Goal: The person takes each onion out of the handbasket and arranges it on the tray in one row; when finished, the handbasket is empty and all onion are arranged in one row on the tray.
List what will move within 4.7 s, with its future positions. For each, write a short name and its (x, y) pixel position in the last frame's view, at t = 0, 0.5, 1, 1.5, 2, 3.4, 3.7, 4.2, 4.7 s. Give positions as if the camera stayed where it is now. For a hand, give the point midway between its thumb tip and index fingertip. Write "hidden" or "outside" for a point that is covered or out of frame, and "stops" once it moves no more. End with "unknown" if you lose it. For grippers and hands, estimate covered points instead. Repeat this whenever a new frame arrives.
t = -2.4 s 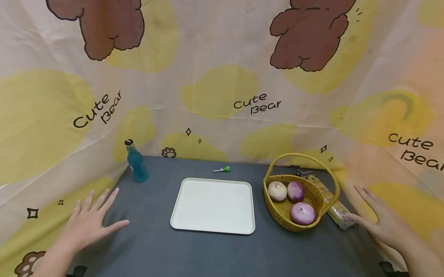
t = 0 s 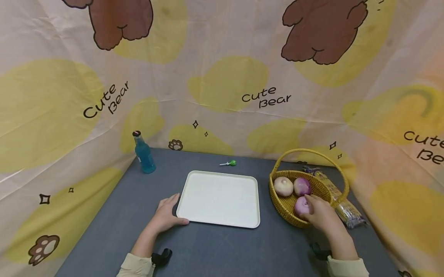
light purple onion: (305, 207) (293, 195) (271, 190) (253, 185) (235, 182) (199, 186) (197, 188) stops
right hand: (301, 206) (288, 194) (267, 189) (247, 184) (230, 182) (193, 184) (191, 185) (190, 184) (196, 176)

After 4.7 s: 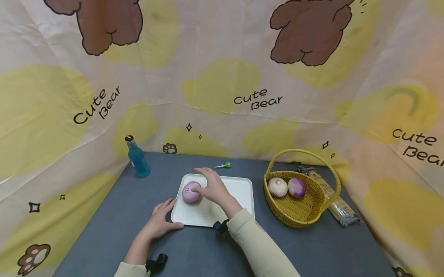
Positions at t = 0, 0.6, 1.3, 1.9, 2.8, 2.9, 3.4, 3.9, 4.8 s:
dark purple and white onion: (296, 188) (296, 188) (296, 188) (296, 187) (296, 187) (296, 187) (296, 187) (299, 186) (282, 184)
right hand: (190, 179) (206, 173) (242, 171) (269, 169) (289, 177) (290, 179) (293, 186) (295, 185) (279, 183)

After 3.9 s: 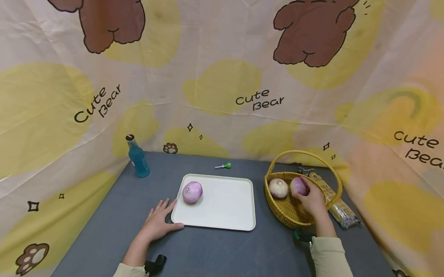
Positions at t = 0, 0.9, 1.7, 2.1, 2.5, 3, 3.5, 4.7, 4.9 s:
dark purple and white onion: (300, 187) (283, 184) (257, 184) (244, 185) (230, 183) (219, 188) (216, 192) (213, 189) (213, 189)
right hand: (296, 185) (280, 184) (253, 184) (238, 185) (225, 184) (213, 189) (210, 193) (219, 182) (227, 178)

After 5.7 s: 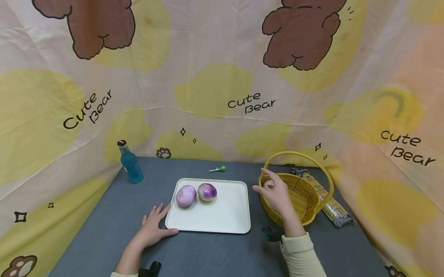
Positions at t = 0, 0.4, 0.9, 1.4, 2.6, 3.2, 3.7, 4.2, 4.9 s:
white onion: (271, 187) (271, 187) (273, 190) (273, 190) (277, 186) (274, 185) (263, 186) (251, 188) (236, 194)
right hand: (255, 178) (268, 179) (274, 186) (272, 189) (275, 185) (272, 185) (262, 186) (249, 190) (234, 194)

